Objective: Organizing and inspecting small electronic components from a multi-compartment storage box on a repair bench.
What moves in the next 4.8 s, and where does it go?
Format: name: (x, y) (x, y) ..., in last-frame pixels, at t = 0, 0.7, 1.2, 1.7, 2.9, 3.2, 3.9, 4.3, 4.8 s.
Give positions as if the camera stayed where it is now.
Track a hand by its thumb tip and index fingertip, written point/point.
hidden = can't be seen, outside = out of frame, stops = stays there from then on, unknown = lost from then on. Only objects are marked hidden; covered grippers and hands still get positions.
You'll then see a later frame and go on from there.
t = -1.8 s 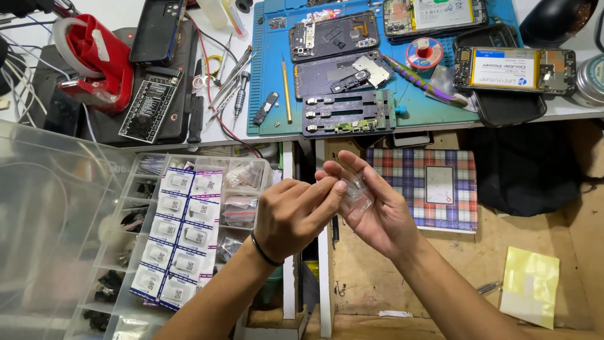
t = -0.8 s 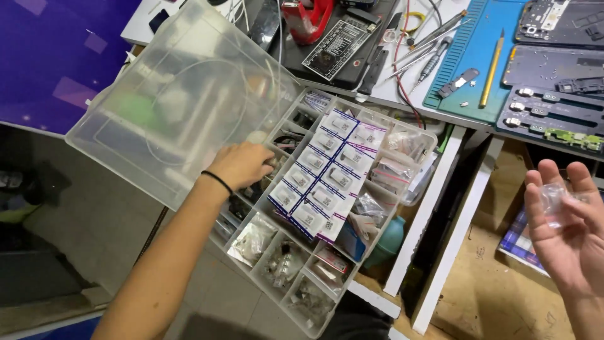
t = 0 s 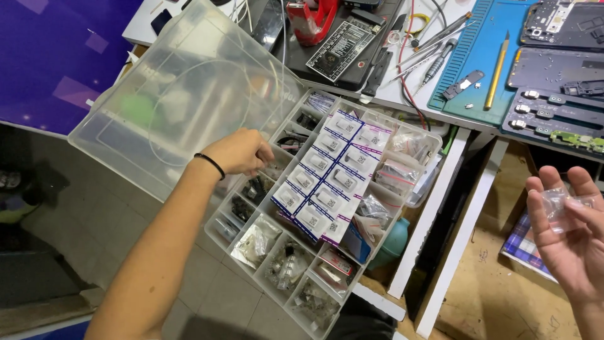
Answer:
bunch of small clear plastic bags: (562, 210) (551, 211) (499, 234) (534, 231) (508, 222) (503, 221) (555, 224) (575, 222) (568, 222)
small clear bag with metal connector: hidden (266, 165) (386, 172) (536, 202) hidden hidden hidden hidden hidden
left hand: (259, 164)/(271, 164) (266, 158)/(272, 156) (365, 185)/(373, 169) (521, 219)/(552, 214) (462, 223)/(480, 235) (501, 220)/(515, 228) (277, 176)/(277, 157) (275, 171)/(277, 172) (271, 168)/(268, 165)
right hand: (565, 200)/(575, 172) (554, 202)/(562, 176) (501, 211)/(482, 192) (542, 213)/(520, 216) (487, 206)/(445, 199) (523, 206)/(499, 195) (568, 197)/(560, 197) (590, 193)/(580, 193) (584, 193)/(573, 194)

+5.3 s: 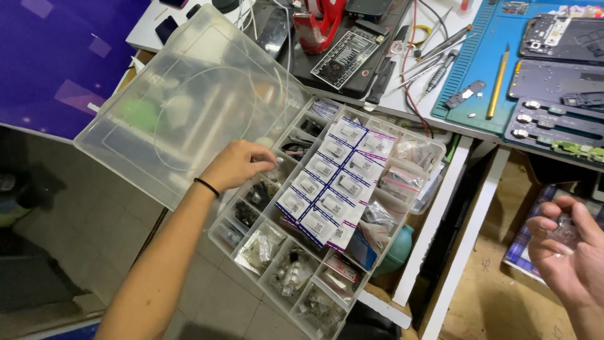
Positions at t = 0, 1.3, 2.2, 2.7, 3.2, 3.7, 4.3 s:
left hand: (274, 166)/(276, 167) (276, 155)/(279, 143) (563, 229)/(572, 229) (366, 150)/(366, 156) (289, 175)/(286, 164) (277, 146)/(284, 146) (304, 121)/(303, 125)
right hand: (576, 202)/(567, 202) (557, 203)/(550, 202) (586, 215)/(548, 187) outside/(582, 183) (596, 199)/(581, 181) outside/(593, 179) outside

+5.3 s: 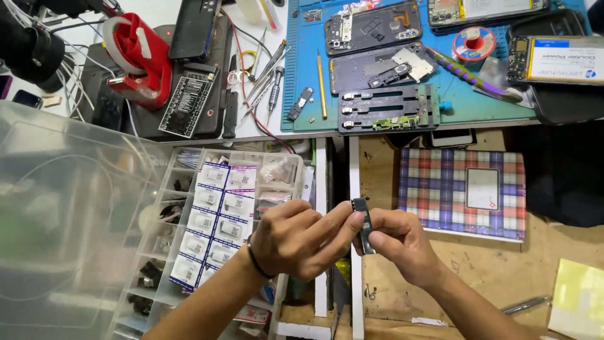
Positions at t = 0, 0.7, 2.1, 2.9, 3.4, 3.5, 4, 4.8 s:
black component tape strip: (363, 226) (355, 225) (386, 234) (377, 224) (379, 226) (379, 226) (382, 228) (386, 231)
left hand: (348, 223)/(358, 215) (347, 218)/(352, 201) (374, 249)/(374, 250) (360, 239)/(363, 237) (360, 242)/(364, 240) (360, 241)/(364, 239) (366, 244)/(367, 244) (369, 250)/(371, 247)
right hand: (371, 233)/(356, 242) (362, 230)/(370, 245) (395, 203)/(386, 235) (396, 199)/(380, 230) (395, 198)/(383, 232) (396, 199)/(387, 233) (398, 201)/(388, 234) (401, 202)/(383, 232)

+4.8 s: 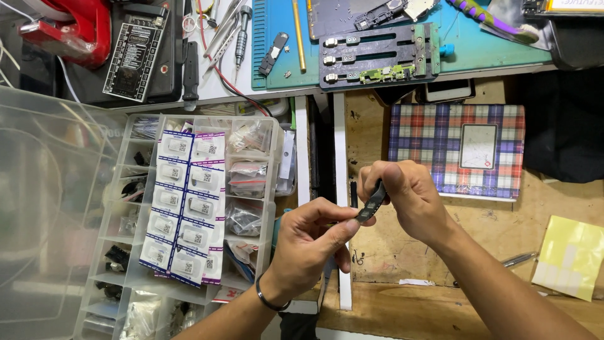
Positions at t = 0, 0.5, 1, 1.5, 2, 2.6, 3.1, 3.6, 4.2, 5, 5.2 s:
black component tape strip: (373, 202) (372, 204) (372, 204) (372, 203) (372, 201) (361, 190) (363, 191) (361, 192) (361, 195) (351, 213) (351, 211)
left hand: (354, 224)/(356, 221) (358, 228)/(353, 226) (355, 229)/(352, 226) (356, 227)/(353, 225) (355, 222)/(352, 220) (346, 211)/(345, 207) (349, 212)/(347, 209) (348, 213)/(345, 213) (343, 208)/(343, 204) (339, 207)/(342, 189) (338, 204)/(340, 191)
right hand: (390, 170)/(369, 204) (389, 167)/(370, 201) (388, 162)/(368, 202) (388, 160)/(369, 200) (392, 158)/(355, 201) (374, 175)/(350, 190) (380, 164)/(346, 187) (380, 160)/(345, 189) (369, 182)/(343, 195) (354, 195)/(331, 221) (352, 193)/(337, 223)

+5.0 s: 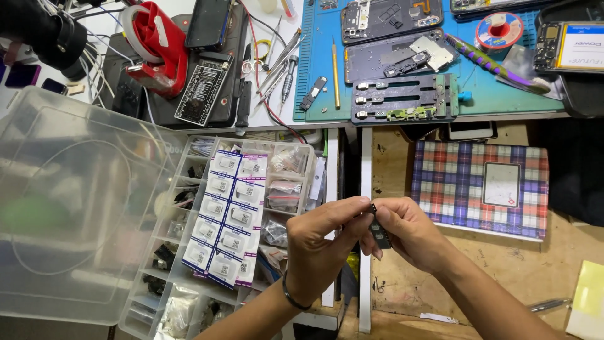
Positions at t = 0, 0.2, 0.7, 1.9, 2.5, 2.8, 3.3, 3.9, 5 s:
black component tape strip: (377, 228) (378, 226) (372, 218) (409, 183) (388, 193) (389, 198) (378, 203) (373, 207) (368, 210)
tiny clear connector packet: hidden hidden hidden hidden (270, 178) (351, 208) (356, 213) (363, 220) (357, 215)
left hand: (368, 220)/(371, 204) (367, 218)/(369, 206) (361, 207)/(364, 197) (191, 166)/(196, 168) (262, 180)/(265, 187) (343, 208)/(344, 217) (347, 218)/(350, 215) (356, 221)/(354, 224) (351, 219)/(352, 220)
right hand: (381, 212)/(359, 236) (379, 211)/(364, 239) (377, 207)/(355, 214) (409, 175)/(398, 181) (386, 191)/(378, 195) (387, 200)/(372, 202) (370, 205)/(364, 220) (386, 190)/(358, 215) (372, 206)/(349, 209)

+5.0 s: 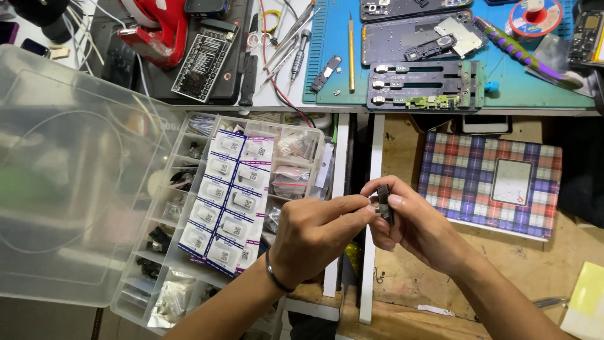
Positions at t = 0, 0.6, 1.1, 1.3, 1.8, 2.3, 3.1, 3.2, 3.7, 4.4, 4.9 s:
black component tape strip: (384, 202) (388, 203) (391, 200) (389, 199) (397, 195) (413, 182) (398, 194) (396, 192) (406, 192) (425, 183) (420, 183)
tiny clear connector packet: hidden hidden hidden hidden hidden hidden (389, 211) (395, 208) (398, 203) (417, 199) (414, 196)
left hand: (369, 212)/(371, 212) (367, 213)/(372, 212) (366, 208)/(367, 212) (369, 212)/(369, 215) (304, 163)/(301, 163) (186, 146)/(184, 145) (369, 211)/(375, 213) (384, 216)/(387, 216) (251, 139)/(257, 130) (201, 149)/(209, 145) (195, 145)/(195, 149)
right hand: (389, 198)/(363, 200) (390, 203)/(365, 198) (397, 192)/(368, 193) (397, 193)/(367, 193) (397, 189)/(380, 190) (412, 176)/(405, 175) (399, 185)/(389, 185) (397, 188)/(386, 194) (401, 189)/(392, 186) (421, 177)/(421, 169) (419, 179)/(420, 170)

